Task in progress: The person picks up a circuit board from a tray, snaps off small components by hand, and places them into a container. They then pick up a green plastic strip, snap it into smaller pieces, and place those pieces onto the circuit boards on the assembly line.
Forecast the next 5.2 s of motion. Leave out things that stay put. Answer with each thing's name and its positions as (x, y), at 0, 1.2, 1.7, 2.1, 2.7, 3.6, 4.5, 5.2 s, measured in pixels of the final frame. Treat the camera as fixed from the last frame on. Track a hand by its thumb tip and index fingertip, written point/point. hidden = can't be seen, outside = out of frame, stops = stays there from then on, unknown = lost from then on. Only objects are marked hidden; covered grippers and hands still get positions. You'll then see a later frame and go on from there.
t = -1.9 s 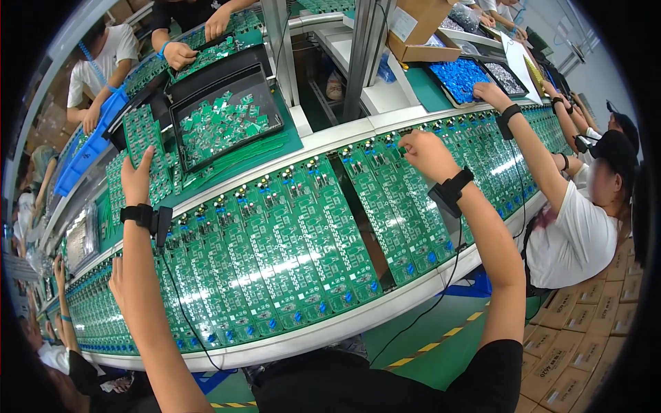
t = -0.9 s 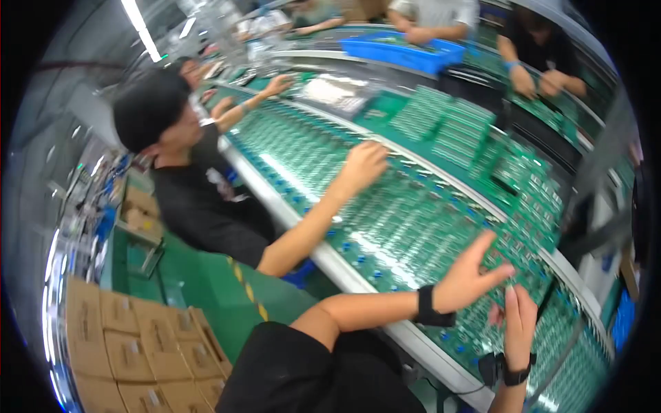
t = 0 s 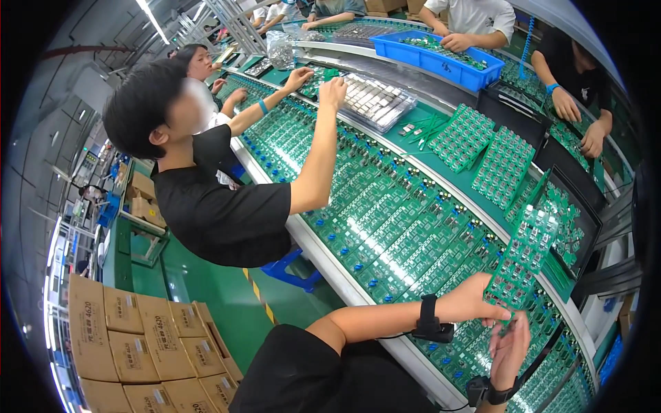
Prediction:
green circuit board panel: (522, 258) (505, 273) (496, 292) (490, 286) (491, 289) (482, 317) (475, 318) (467, 326)
left hand: (509, 314)/(508, 304) (487, 319)/(485, 311) (480, 315)/(480, 318) (470, 307)/(470, 303) (480, 313)/(482, 309) (482, 328)/(479, 324) (480, 329)/(482, 325) (482, 322)/(471, 318)
right hand: (525, 316)/(508, 318) (514, 311)/(505, 305) (481, 327)/(475, 331) (479, 323)/(462, 335) (492, 328)/(478, 329) (488, 331)/(481, 337) (503, 327)/(492, 323) (486, 330)/(477, 334)

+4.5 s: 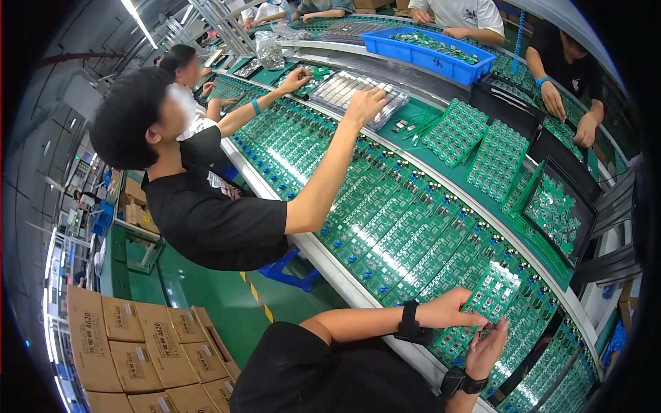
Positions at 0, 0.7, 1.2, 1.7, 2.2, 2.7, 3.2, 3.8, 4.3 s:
green circuit board panel: (477, 312) (469, 319) (473, 315) (470, 323) (459, 334) (469, 319) (462, 320) (446, 327) (458, 321)
bunch of small green circuit boards: hidden hidden (484, 341) (487, 340) (491, 338) (494, 337) (493, 327) (487, 326) (488, 314)
left hand: (483, 323)/(484, 318) (484, 315)/(473, 312) (483, 311)/(471, 308) (482, 328)/(480, 322) (486, 320)/(475, 312) (490, 303)/(488, 300) (484, 296)/(478, 304) (483, 293)/(479, 309) (482, 286)/(478, 298)
right hand: (504, 319)/(494, 316) (488, 323)/(479, 327) (497, 326)/(483, 332) (505, 321)/(497, 317) (493, 322)/(482, 325) (501, 331)/(494, 317) (508, 311)/(494, 312) (500, 307)/(479, 316) (501, 297)/(483, 304)

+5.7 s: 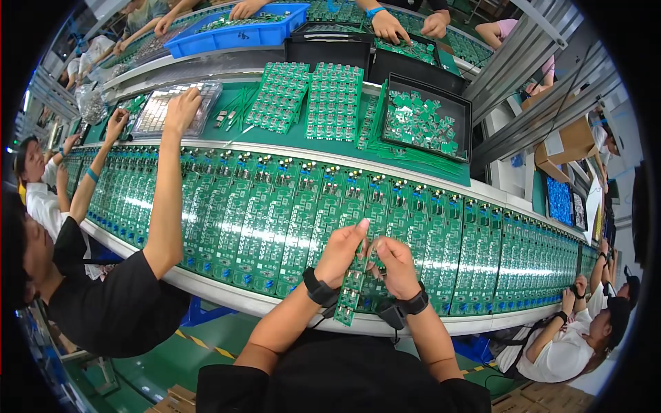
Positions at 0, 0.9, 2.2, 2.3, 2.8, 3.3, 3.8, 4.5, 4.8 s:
green circuit board panel: (353, 281) (377, 277) (359, 256) (367, 251) (377, 249) (371, 239) (371, 227) (376, 218) (386, 218)
bunch of small green circuit boards: (376, 260) hidden hidden hidden (401, 263) (455, 119) hidden hidden hidden
left hand: (363, 222)/(366, 243) (390, 240)/(376, 255) (363, 220)/(357, 241) (371, 229)/(363, 247) (379, 236)/(382, 254) (370, 231)/(371, 248) (372, 227)/(369, 245) (370, 230)/(376, 249) (379, 240)/(380, 253)
right hand: (380, 241)/(373, 254) (396, 243)/(391, 256) (370, 260)/(368, 263) (380, 252)/(375, 257) (408, 238)/(398, 244) (458, 107)/(453, 107) (378, 262)/(380, 276) (390, 251)/(379, 260) (398, 241)/(387, 250)

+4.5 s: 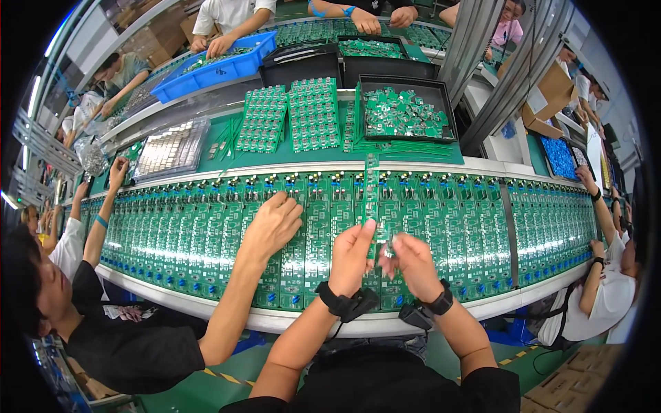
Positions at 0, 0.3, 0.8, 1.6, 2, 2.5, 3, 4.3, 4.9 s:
green circuit board panel: (372, 210) (383, 208) (376, 213) (366, 204) (362, 204) (376, 216) (387, 227) (431, 241) (418, 278)
left hand: (369, 222)/(379, 240) (380, 230)/(385, 244) (374, 224)/(384, 242) (365, 216)/(368, 244) (362, 220)/(363, 251) (360, 221)/(372, 256) (371, 223)/(375, 233) (397, 260)/(401, 258) (394, 261)/(424, 288)
right hand: (393, 240)/(385, 251) (399, 227)/(391, 239) (390, 231)/(384, 247) (427, 133)/(429, 135) (369, 253)/(374, 270) (374, 257)/(375, 278) (384, 268)/(387, 277) (412, 250)/(404, 263) (390, 314)/(386, 293)

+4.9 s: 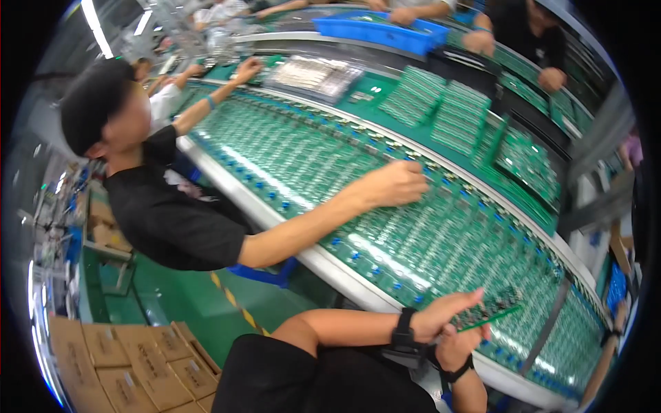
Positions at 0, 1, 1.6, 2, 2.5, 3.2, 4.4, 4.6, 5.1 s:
green circuit board panel: (485, 311) (447, 317) (409, 347) (471, 296) (475, 315) (479, 317) (476, 309) stops
thin green edge strip: hidden hidden hidden hidden hidden (489, 295) (483, 280) (483, 277) (487, 273)
left hand: (480, 285)/(485, 322) (463, 281)/(477, 330) (453, 308)/(451, 357) (484, 284)/(487, 285) (485, 289)/(488, 289) (483, 285)/(484, 289) (475, 290)/(478, 288) (474, 285)/(475, 286) (476, 289)/(480, 287)
right hand: (447, 328)/(450, 309) (419, 333)/(428, 327) (391, 351)/(404, 346) (462, 320)/(460, 323) (483, 298)/(466, 304) (493, 291)/(474, 296) (484, 298)/(469, 301) (486, 298)/(469, 307) (485, 295)/(468, 294)

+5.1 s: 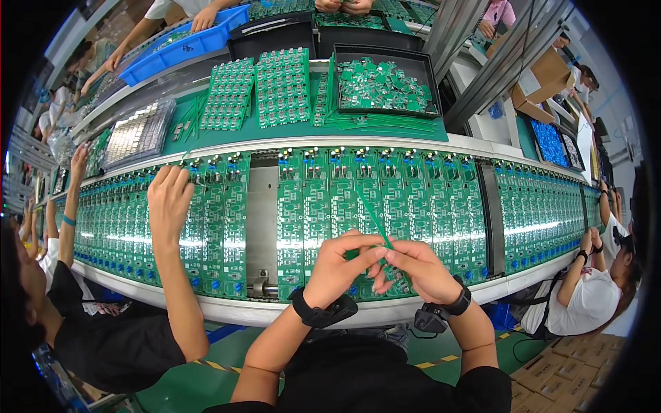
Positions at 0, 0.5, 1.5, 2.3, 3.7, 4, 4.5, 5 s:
green circuit board panel: (393, 269) (386, 255) (389, 256) (383, 261) hidden hidden hidden hidden
thin green edge strip: (379, 227) (357, 217) (383, 247) (410, 212) hidden (409, 124) (387, 119) (376, 120)
left hand: (376, 250)/(381, 244) (374, 246)/(378, 243) (376, 253)/(381, 252) (378, 248)/(377, 269) (349, 50)/(350, 47) (252, 89)/(242, 90) (332, 123)/(305, 117) (294, 108)/(247, 90)
right hand: (390, 250)/(372, 259) (393, 254)/(378, 266) (396, 257)/(389, 284) (384, 263)/(382, 268) (462, 154)/(468, 157) (435, 133)/(443, 136) (416, 128)/(425, 128) (409, 129)/(418, 127)

